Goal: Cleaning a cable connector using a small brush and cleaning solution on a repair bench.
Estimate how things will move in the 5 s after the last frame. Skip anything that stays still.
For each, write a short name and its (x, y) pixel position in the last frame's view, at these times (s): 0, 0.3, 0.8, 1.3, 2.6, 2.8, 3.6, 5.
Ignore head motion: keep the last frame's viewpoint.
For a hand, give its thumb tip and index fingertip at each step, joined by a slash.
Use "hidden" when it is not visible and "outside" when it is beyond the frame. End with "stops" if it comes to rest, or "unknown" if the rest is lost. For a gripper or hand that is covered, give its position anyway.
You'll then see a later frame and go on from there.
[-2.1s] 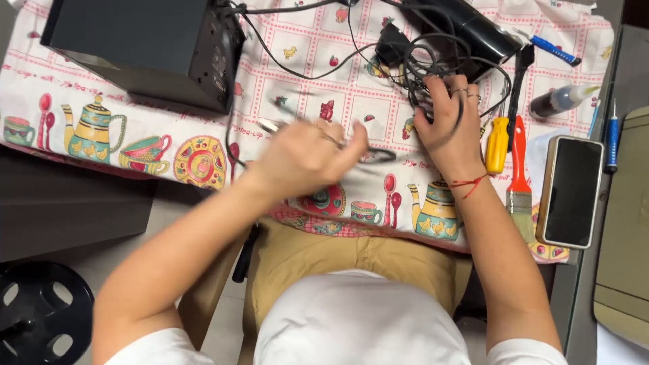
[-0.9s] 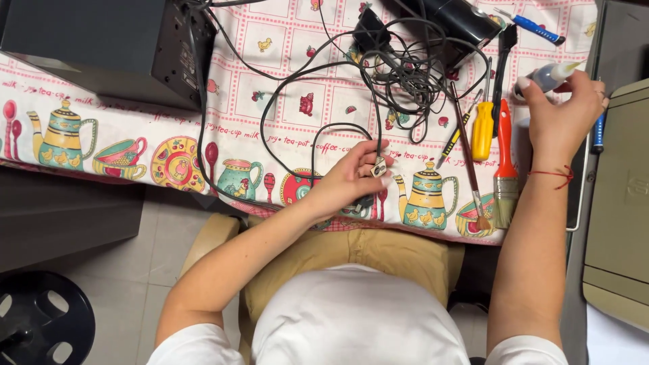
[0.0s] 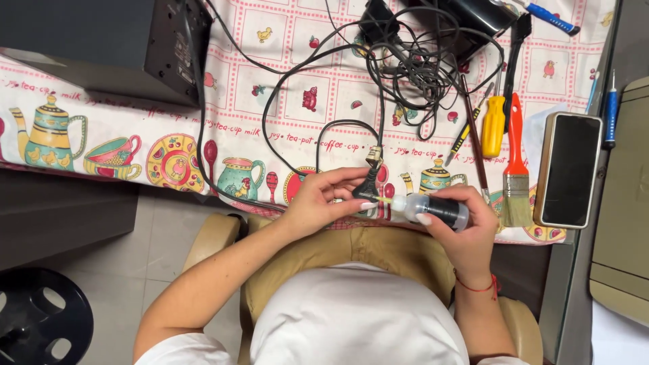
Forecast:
needle-tip squeeze bottle: (434, 210) (444, 213) (451, 215) (454, 216) (594, 117) (585, 81) (540, 80) (540, 80)
long thin maroon paintbrush: (474, 137) (474, 137) (474, 137) (474, 137) (474, 137) (474, 137) (474, 137) (477, 223)
right hand: (418, 212)/(438, 196) (428, 210)/(448, 201) (436, 208)/(453, 199) (438, 208)/(457, 202) (599, 131)/(637, 97) (588, 80)/(627, 60) (542, 103)/(632, 75) (373, 201)/(375, 199)

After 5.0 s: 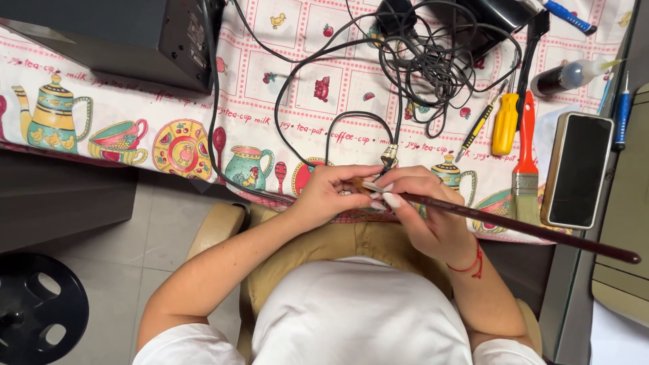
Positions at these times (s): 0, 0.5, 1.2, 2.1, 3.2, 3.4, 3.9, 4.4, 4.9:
long thin maroon paintbrush: (497, 220) (507, 217) (510, 213) (519, 198) (496, 205) (525, 172) (488, 193) (512, 184) (518, 204)
right hand: (388, 194)/(390, 192) (403, 193)/(405, 194) (406, 196)/(408, 200) (420, 193)/(417, 196) (393, 184)/(392, 191) (417, 182)/(411, 189) (394, 187)/(390, 191) (412, 185)/(408, 193) (404, 197)/(402, 205)

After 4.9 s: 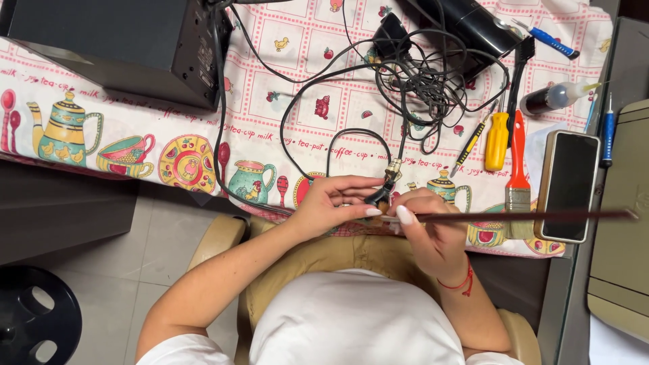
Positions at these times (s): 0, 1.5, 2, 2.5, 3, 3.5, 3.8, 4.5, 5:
long thin maroon paintbrush: (505, 216) (507, 220) (503, 203) (517, 237) (515, 260) (520, 225) (512, 245) (473, 198) (472, 196)
right hand: (400, 210)/(398, 218) (426, 200)/(419, 205) (424, 196)/(416, 201) (419, 192)/(415, 197) (423, 206)/(419, 201) (441, 198)/(433, 204) (417, 196)/(413, 198) (410, 197)/(405, 202) (399, 196)/(396, 201)

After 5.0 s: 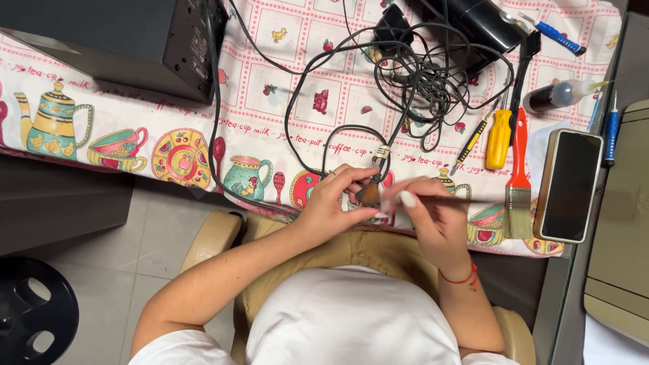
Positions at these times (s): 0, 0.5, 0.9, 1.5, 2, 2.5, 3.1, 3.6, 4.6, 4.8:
needle-tip squeeze bottle: (556, 95) (556, 95) (556, 95) (556, 95) (556, 95) (556, 95) (556, 95) (560, 97) (440, 214) (445, 211)
long thin maroon paintbrush: (477, 201) (491, 207) (458, 215) (448, 192) (476, 207) (441, 195) (468, 155) stops
right hand: (400, 197)/(396, 201) (403, 198)/(397, 202) (383, 199)/(381, 205) (381, 197)/(376, 205) (402, 183)/(394, 187) (412, 184)/(398, 195) (457, 179)/(493, 158) (544, 91)/(587, 89) (422, 223)/(446, 200) (428, 218)/(452, 197)

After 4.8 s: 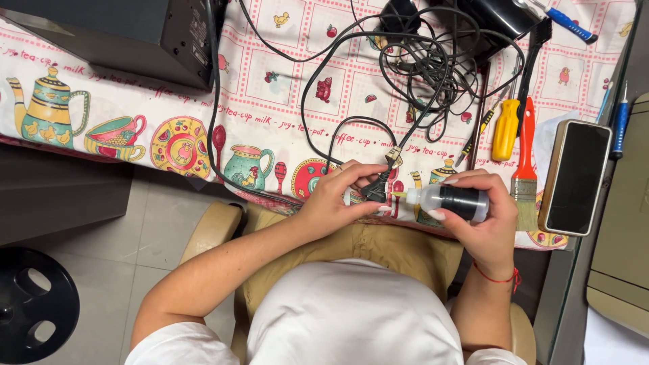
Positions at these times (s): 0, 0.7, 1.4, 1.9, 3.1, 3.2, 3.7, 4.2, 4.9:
needle-tip squeeze bottle: (451, 201) (456, 202) (487, 178) (541, 165) (518, 173) stops
long thin maroon paintbrush: (476, 137) (476, 137) (476, 137) (476, 137) (474, 142) (473, 143) (529, 203) (512, 226) (508, 235)
right hand: (433, 208)/(459, 187) (441, 206)/(464, 188) (518, 172)/(501, 169) (545, 175)/(574, 159) (463, 183)/(482, 189) (458, 186)/(470, 191) (442, 216)/(448, 208) (407, 203)/(401, 201) (401, 206)/(392, 204)

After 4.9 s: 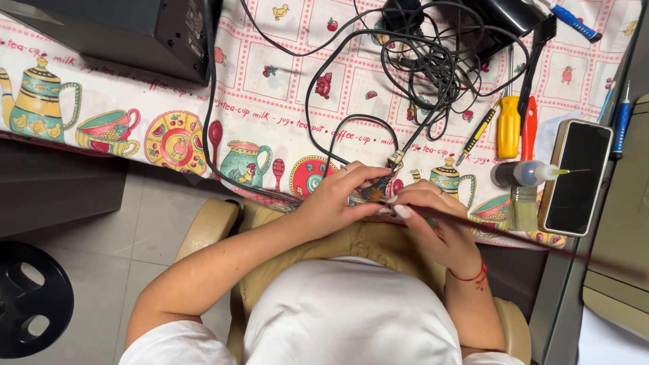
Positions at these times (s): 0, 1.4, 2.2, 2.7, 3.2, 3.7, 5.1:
long thin maroon paintbrush: (512, 238) (475, 193) (500, 177) (501, 191) (517, 217) (495, 234) (529, 215)
right hand: (402, 207)/(393, 204) (390, 191)/(387, 193) (400, 189)/(397, 194) (405, 188)/(400, 189) (422, 189)/(414, 192) (393, 198)/(387, 200) (448, 190)/(435, 192)

